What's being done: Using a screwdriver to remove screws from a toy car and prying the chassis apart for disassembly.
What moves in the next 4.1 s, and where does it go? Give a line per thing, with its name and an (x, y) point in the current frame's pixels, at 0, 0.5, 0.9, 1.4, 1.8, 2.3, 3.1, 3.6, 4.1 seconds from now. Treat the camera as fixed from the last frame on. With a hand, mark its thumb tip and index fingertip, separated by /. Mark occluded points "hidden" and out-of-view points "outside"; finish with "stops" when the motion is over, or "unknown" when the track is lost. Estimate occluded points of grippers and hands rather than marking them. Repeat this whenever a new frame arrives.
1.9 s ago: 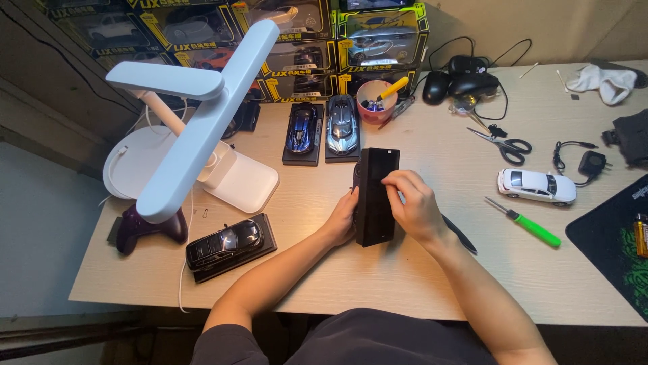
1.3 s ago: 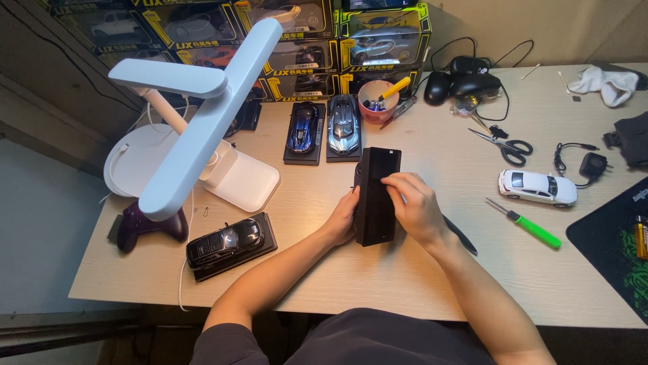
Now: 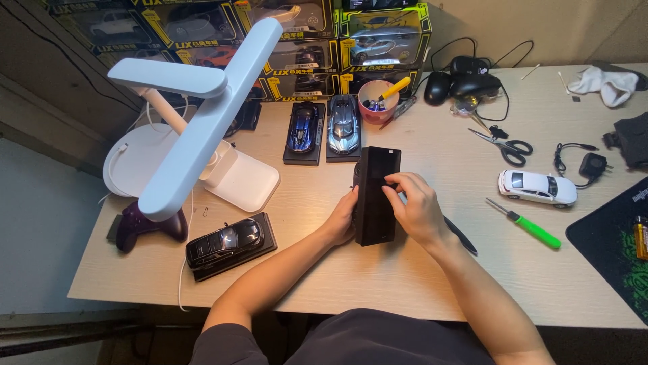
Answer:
left hand: (361, 183)/(382, 187) (352, 178)/(381, 183) (357, 180)/(382, 185) (360, 182)/(382, 186) (355, 179)/(382, 185) stops
right hand: (386, 186)/(387, 181) (384, 185)/(391, 179) (390, 184)/(384, 185) (386, 185)/(383, 182) (381, 190)/(387, 195) (378, 194)/(388, 179) (374, 197)/(383, 190) (375, 196)/(385, 176) (380, 188)/(383, 175)

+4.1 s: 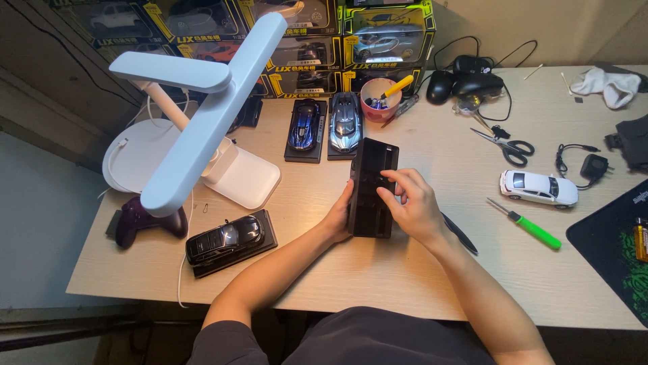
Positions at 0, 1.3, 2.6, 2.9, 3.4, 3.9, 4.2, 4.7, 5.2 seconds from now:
purple toy car with black chassis: (353, 170) hidden (391, 116) (420, 123) (400, 103) (354, 167) (347, 177) (346, 181) (345, 182)
black rectangular display base: (374, 189) (359, 181) (406, 141) (419, 145) (414, 137) stops
green-handled screwdriver: (526, 224) (526, 224) (526, 224) (526, 224) (526, 224) (526, 224) (526, 224) (523, 222) (550, 202)
small black thumb screw: (382, 179) hidden (414, 168) stops
left hand: (352, 175)/(383, 185) (331, 172)/(364, 172) (414, 150)/(384, 104) (431, 147)/(413, 107) (415, 116)/(402, 100) (334, 151)/(369, 157) (329, 164)/(363, 172) (336, 168)/(361, 167) (331, 163)/(361, 172)
right hand: (382, 187)/(384, 174) (424, 169)/(428, 172) (440, 158)/(453, 145) (441, 158)/(454, 144) (440, 158)/(441, 158) (395, 180)/(395, 179) (439, 211)/(452, 204) (528, 236)/(547, 225) (572, 211)/(575, 205)

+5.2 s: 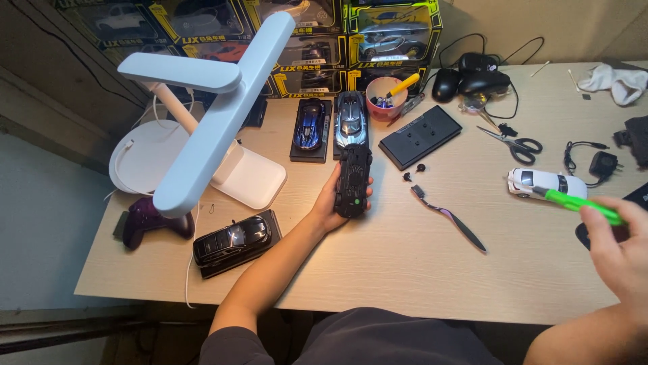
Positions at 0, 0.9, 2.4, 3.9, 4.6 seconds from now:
green-handled screwdriver: (565, 200) (391, 168) (377, 177) (379, 166) (379, 174)
left hand: (339, 162)/(370, 171) (335, 161)/(368, 169) (348, 172)/(358, 169) (342, 163)/(371, 172) (347, 167)/(367, 169)
right hand: (586, 208)/(589, 203) (411, 176)/(417, 158) (384, 177)/(385, 175) (388, 158)/(390, 157) (383, 165)/(399, 173)

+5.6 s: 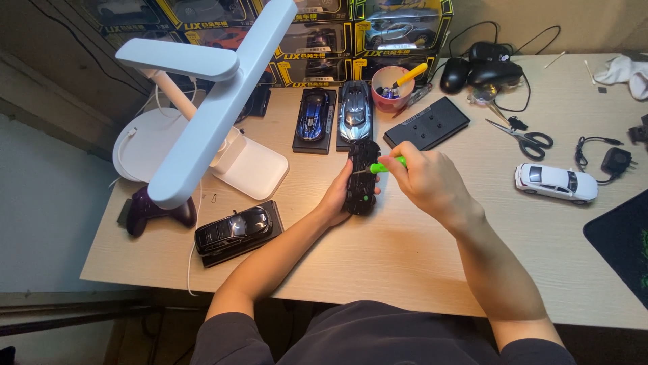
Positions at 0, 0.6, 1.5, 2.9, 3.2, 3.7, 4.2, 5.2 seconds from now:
right hand: (386, 160)/(396, 160) (385, 175)/(394, 152) (388, 160)/(391, 146) (386, 165)/(393, 141) (389, 175)/(389, 143) (386, 163)/(394, 137) (386, 165)/(389, 154) (388, 170)/(392, 138)

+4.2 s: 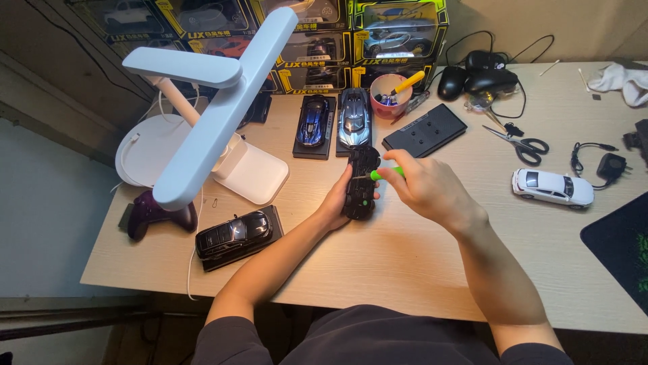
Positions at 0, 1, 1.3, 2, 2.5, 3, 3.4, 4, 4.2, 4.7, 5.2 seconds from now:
green-handled screwdriver: (378, 174) (379, 174) (381, 175) (380, 175) (379, 175) (375, 266) (390, 233) (417, 191) (416, 177) (420, 172) (411, 164)
left hand: (349, 162)/(377, 174) (350, 163)/(378, 175) (351, 163)/(377, 174) (351, 163)/(378, 175) (350, 164)/(376, 174) (350, 166)/(365, 167) stops
right hand: (385, 170)/(388, 159) (387, 174)/(391, 144) (389, 180)/(388, 140) (391, 171)/(393, 141) (391, 179)/(385, 145) (359, 251)/(370, 229) (392, 238)/(382, 208) (413, 202)/(410, 183) (414, 187)/(406, 166) (424, 181)/(423, 170) (404, 160)/(417, 163)

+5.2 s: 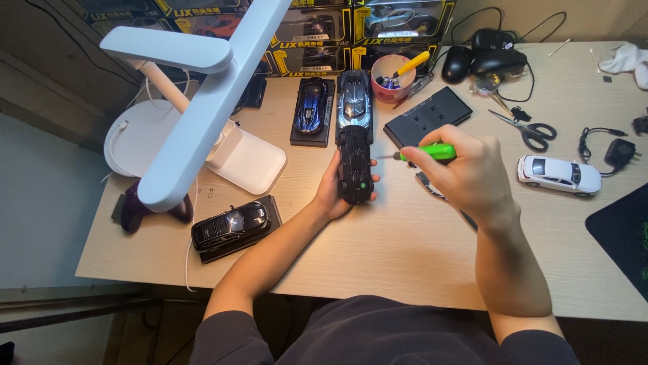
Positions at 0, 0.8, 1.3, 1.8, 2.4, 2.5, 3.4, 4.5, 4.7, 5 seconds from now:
purple toy car with black chassis: (354, 165) (358, 168) (361, 171) (363, 172) (363, 172) (363, 172) (362, 172) (339, 161) (339, 161) (351, 165)
green-handled screwdriver: (417, 153) (382, 164) (377, 171) (383, 169) (380, 169) (380, 167) (390, 164) (328, 224) (320, 242) (343, 234)
left hand: (339, 148)/(370, 154) (343, 149)/(376, 161) (350, 155)/(365, 156) (352, 156)/(365, 153) (351, 155)/(366, 155) (351, 154)/(366, 154) (350, 153)/(372, 160) (316, 149)/(350, 148) (318, 149)/(351, 149) (326, 151)/(365, 155)
right hand: (410, 149)/(424, 152) (383, 161)/(390, 161) (380, 174)/(387, 172) (389, 165)/(393, 164) (383, 167)/(390, 162) (385, 167)/(388, 159) (380, 163)/(386, 161) (323, 228)/(336, 223) (321, 252)/(328, 246) (331, 243)/(342, 237)

